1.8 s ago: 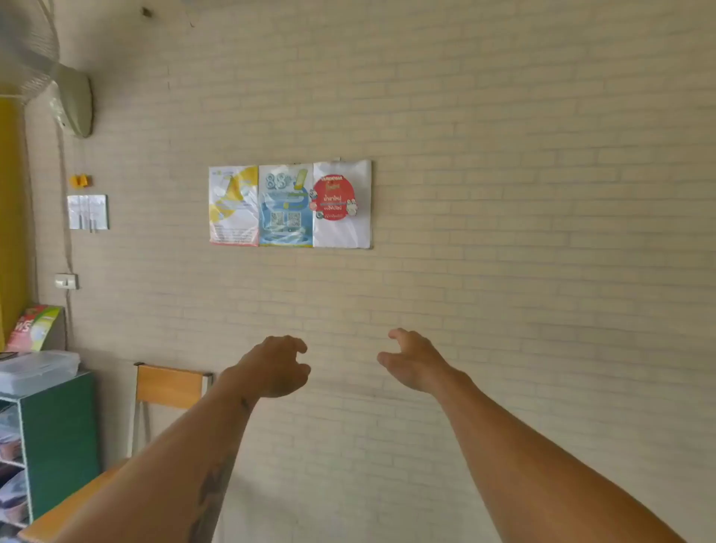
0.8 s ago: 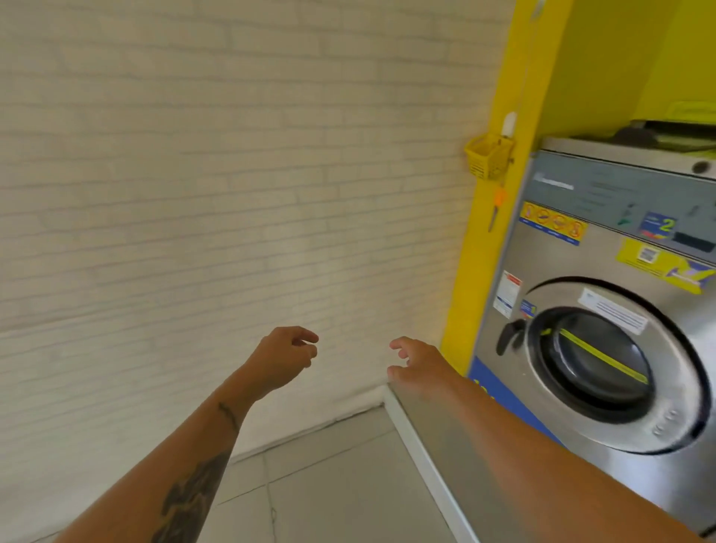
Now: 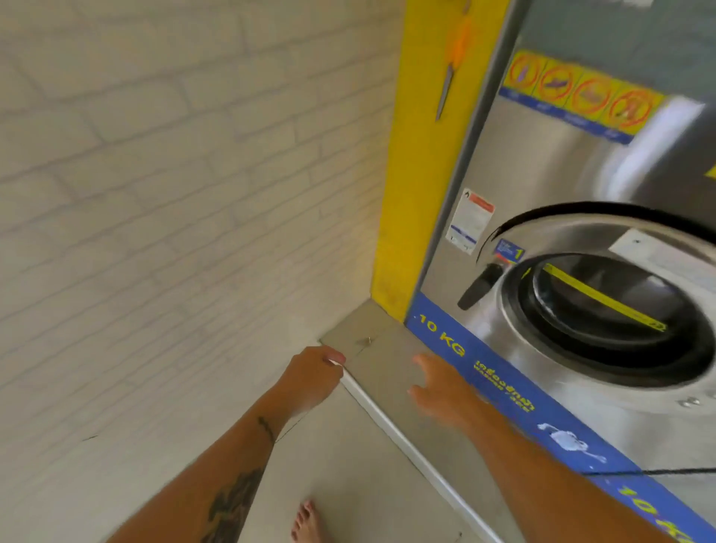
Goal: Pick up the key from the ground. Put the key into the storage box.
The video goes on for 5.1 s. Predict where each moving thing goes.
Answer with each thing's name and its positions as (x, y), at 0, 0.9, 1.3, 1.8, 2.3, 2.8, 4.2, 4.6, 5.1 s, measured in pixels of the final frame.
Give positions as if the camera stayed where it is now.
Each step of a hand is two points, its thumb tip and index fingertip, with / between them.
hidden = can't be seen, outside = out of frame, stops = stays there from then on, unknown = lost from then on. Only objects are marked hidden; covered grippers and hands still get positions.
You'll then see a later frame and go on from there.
small metal keys on a ring: (366, 341) (366, 341) (370, 345) (354, 344) (324, 337) (249, 353) hidden hidden hidden
left hand: (333, 367)/(347, 360) (362, 349)/(365, 338) (366, 347)/(368, 341) (350, 345)/(353, 344) (326, 340)/(334, 338) (245, 359)/(260, 350) unknown
right hand: (413, 386)/(418, 357) (380, 364)/(384, 346) (380, 367)/(385, 349) (383, 365)/(387, 346) (366, 356)/(367, 342) (343, 347)/(337, 324) unknown

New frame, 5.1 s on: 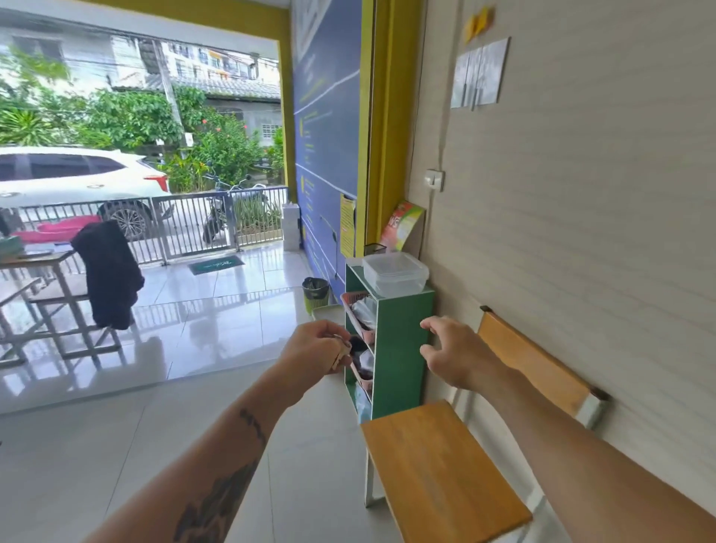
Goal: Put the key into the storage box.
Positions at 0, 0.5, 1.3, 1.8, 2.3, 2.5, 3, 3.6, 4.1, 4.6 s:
small metal keys on a ring: (341, 352) hidden hidden hidden (363, 255) (363, 256) (359, 250) stops
left hand: (334, 345)/(345, 338) (308, 262)/(315, 258) (343, 244)/(348, 242) (360, 261)/(365, 262) (365, 266)/(373, 267) (360, 267)/(372, 267) (360, 263)/(367, 264) (365, 267)/(370, 263) stops
right hand: (420, 340)/(419, 317) (354, 273)/(360, 261) (367, 248)/(373, 243) (368, 256)/(376, 253) (363, 258)/(375, 253) (363, 258)/(376, 253) (363, 260)/(377, 254) (362, 262)/(378, 259) (362, 262)/(375, 262) (363, 253)/(376, 256)

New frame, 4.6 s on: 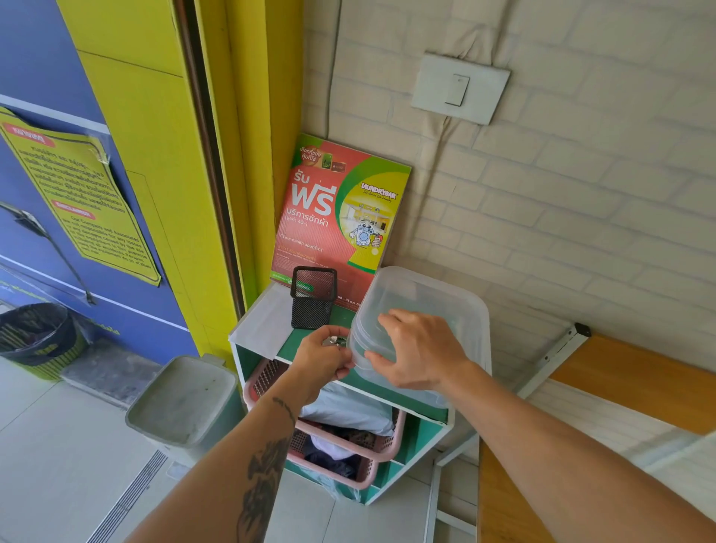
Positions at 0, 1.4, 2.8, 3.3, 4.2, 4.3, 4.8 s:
clear plastic box lid: (422, 327) (425, 325) (545, 367) (616, 472) (546, 510) (547, 510) (542, 506)
left hand: (345, 360)/(350, 342) (387, 311)/(370, 292) (509, 368)/(500, 326) (584, 472)/(568, 427) (514, 516)/(514, 490) (514, 516)/(513, 487) (550, 484)/(558, 471)
right hand: (369, 350)/(388, 331) (392, 359)/(398, 333) (609, 404)/(617, 376) (671, 515)/(669, 485) outside/(579, 519) outside/(580, 518) (612, 524)/(609, 493)

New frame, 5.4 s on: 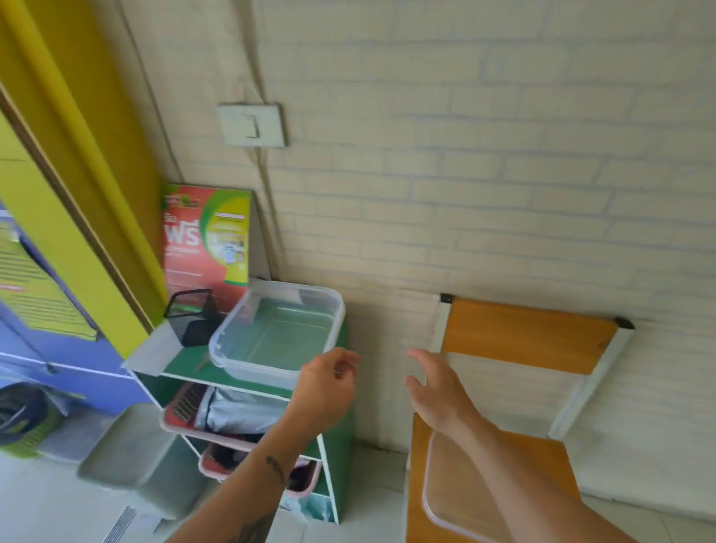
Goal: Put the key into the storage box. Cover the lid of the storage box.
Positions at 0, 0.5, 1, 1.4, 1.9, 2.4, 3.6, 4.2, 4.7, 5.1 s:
small metal keys on a ring: (205, 360) (205, 360) (205, 360) (216, 351) (193, 321) (275, 311) (289, 346) stops
left hand: (338, 371)/(357, 362) (198, 335)/(218, 322) (205, 358)/(220, 337) (213, 356)/(222, 352) (191, 325)/(202, 316) (265, 315)/(281, 309) (265, 309)/(280, 305) (412, 392)/(432, 390) (441, 455)/(440, 434) (442, 476)/(437, 452)
right hand: (404, 372)/(404, 345) (317, 333)/(326, 317) (320, 331)/(336, 308) (320, 337)/(330, 308) (320, 339)/(329, 309) (317, 335)/(329, 311) (327, 330)/(342, 309) (487, 427)/(492, 407) (516, 490)/(518, 470) (505, 492)/(511, 474)

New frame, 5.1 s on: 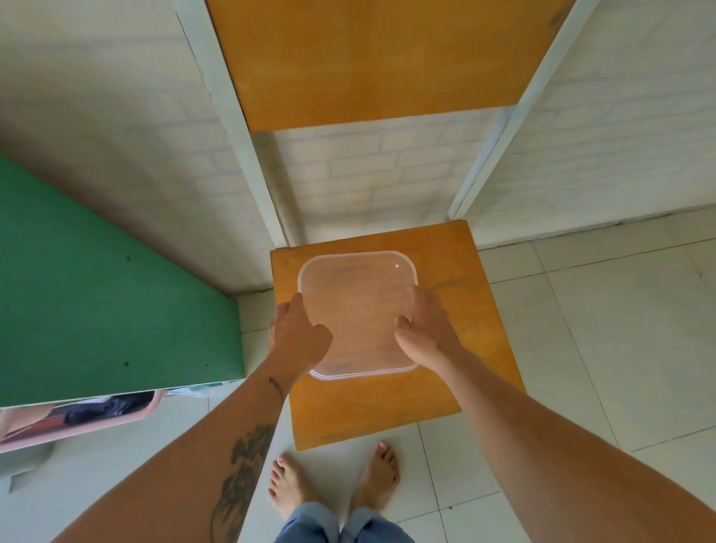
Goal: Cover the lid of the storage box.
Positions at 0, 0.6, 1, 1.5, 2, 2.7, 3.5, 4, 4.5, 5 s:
clear plastic box lid: (358, 313) (365, 316) (371, 297) (173, 53) hidden outside outside outside outside outside
left hand: (317, 330)/(307, 297) (318, 339)/(315, 302) (293, 328)/(291, 268) unknown
right hand: (401, 316)/(407, 288) (390, 334)/(402, 308) (415, 325)/(437, 278) unknown

